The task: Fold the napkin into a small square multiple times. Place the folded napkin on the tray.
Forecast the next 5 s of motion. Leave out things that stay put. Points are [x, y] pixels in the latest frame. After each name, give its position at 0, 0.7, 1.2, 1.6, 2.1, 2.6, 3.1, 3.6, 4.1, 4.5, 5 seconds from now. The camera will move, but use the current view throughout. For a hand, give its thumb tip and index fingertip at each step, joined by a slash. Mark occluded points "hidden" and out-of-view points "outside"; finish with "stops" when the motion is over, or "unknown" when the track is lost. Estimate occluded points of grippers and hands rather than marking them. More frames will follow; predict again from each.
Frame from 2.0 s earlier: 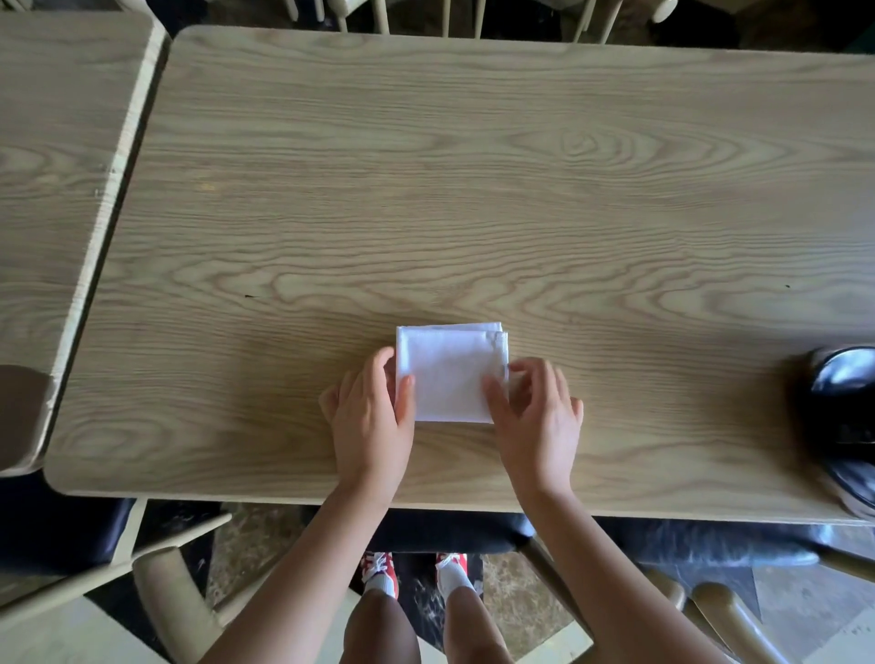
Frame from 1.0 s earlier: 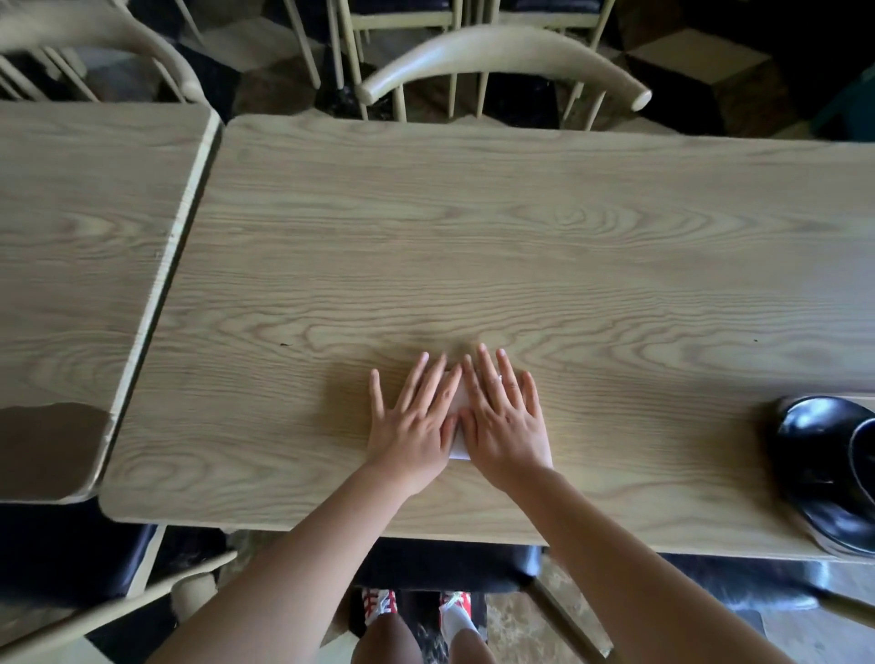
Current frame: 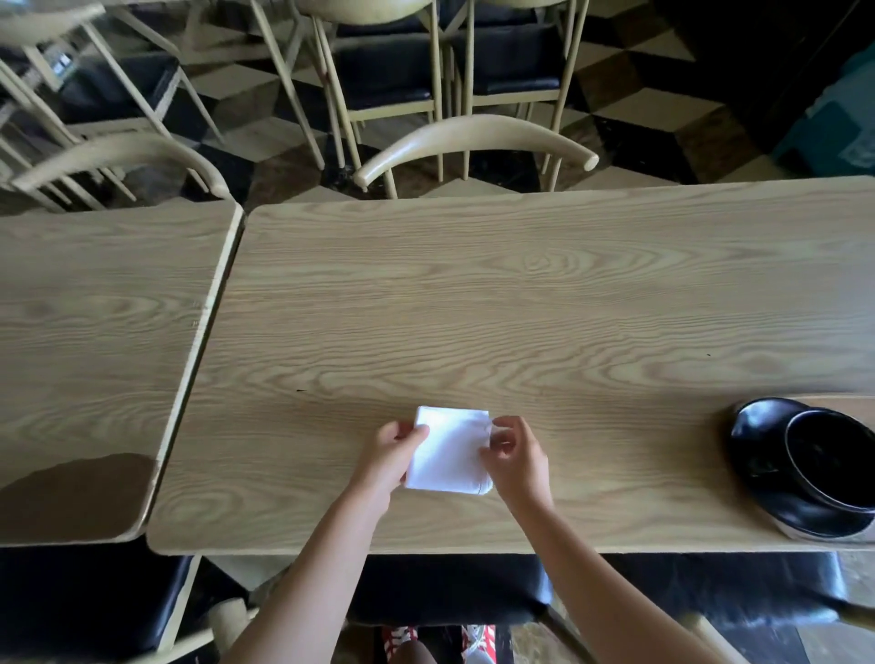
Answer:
white folded napkin: [451, 449] [444, 525] outside hidden hidden hidden hidden outside outside outside outside
left hand: [435, 427]/[425, 436] [377, 466]/[387, 453] [323, 609]/[333, 602] outside unknown
right hand: [487, 446]/[489, 430] [485, 444]/[481, 448] [537, 615]/[524, 577] outside unknown

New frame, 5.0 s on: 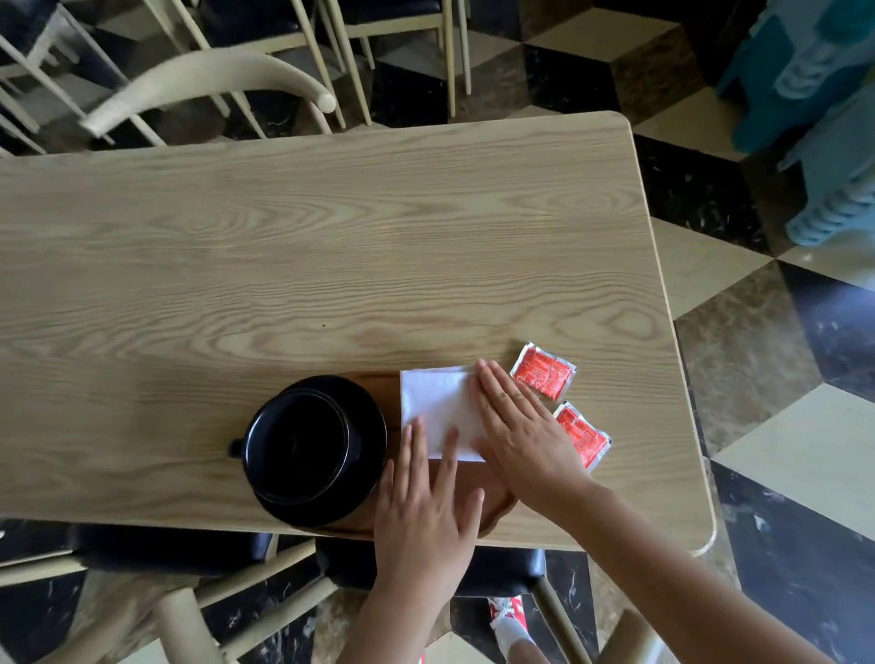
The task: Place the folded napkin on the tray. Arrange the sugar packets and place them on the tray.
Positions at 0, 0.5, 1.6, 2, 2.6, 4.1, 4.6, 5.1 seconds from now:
red sugar packet: [543, 371] [543, 371] [543, 371] [548, 375] [551, 306] hidden hidden [350, 490]
red sugar packet: [582, 435] [582, 435] [582, 435] [571, 434] [660, 346] hidden [155, 567] [370, 477]
left hand: [473, 487]/[449, 436] [474, 487]/[453, 433] [465, 431]/[465, 418] [538, 364]/[527, 332] [553, 321]/[540, 306] unknown
right hand: [487, 448]/[485, 384] [478, 446]/[479, 381] [566, 409]/[564, 398] [550, 491]/[590, 460] [649, 357]/[662, 332] unknown

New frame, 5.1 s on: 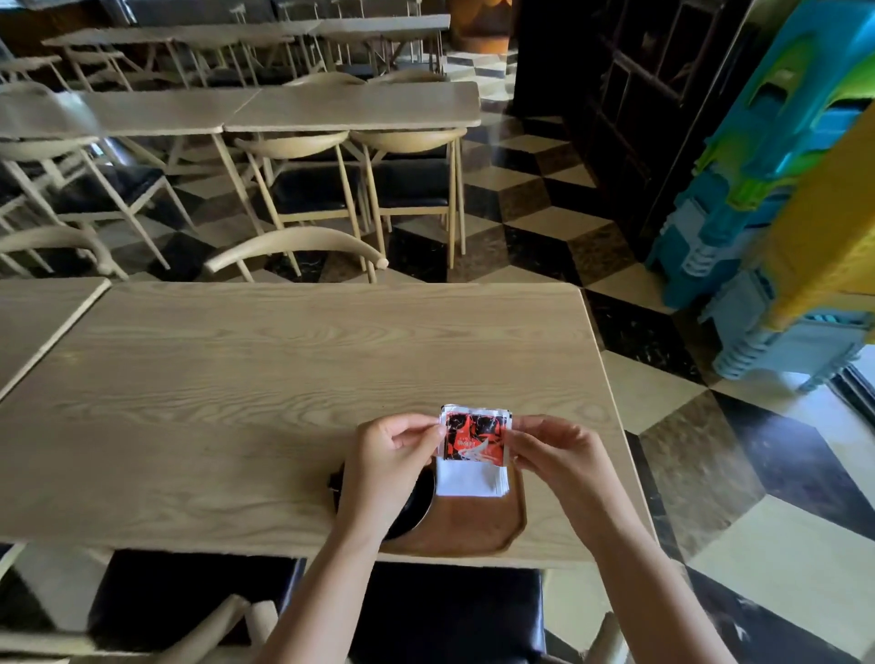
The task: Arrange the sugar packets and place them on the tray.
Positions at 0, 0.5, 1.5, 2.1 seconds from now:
red sugar packet: [474, 433] [473, 519] stops
red sugar packet: [474, 438] [473, 521] stops
left hand: [439, 429]/[447, 426] [453, 510]/[438, 522] [451, 521]/[451, 522] [458, 520]/[455, 515]
right hand: [502, 433]/[495, 433] [492, 515]/[488, 512] [496, 515]/[494, 518] [499, 512]/[499, 516]

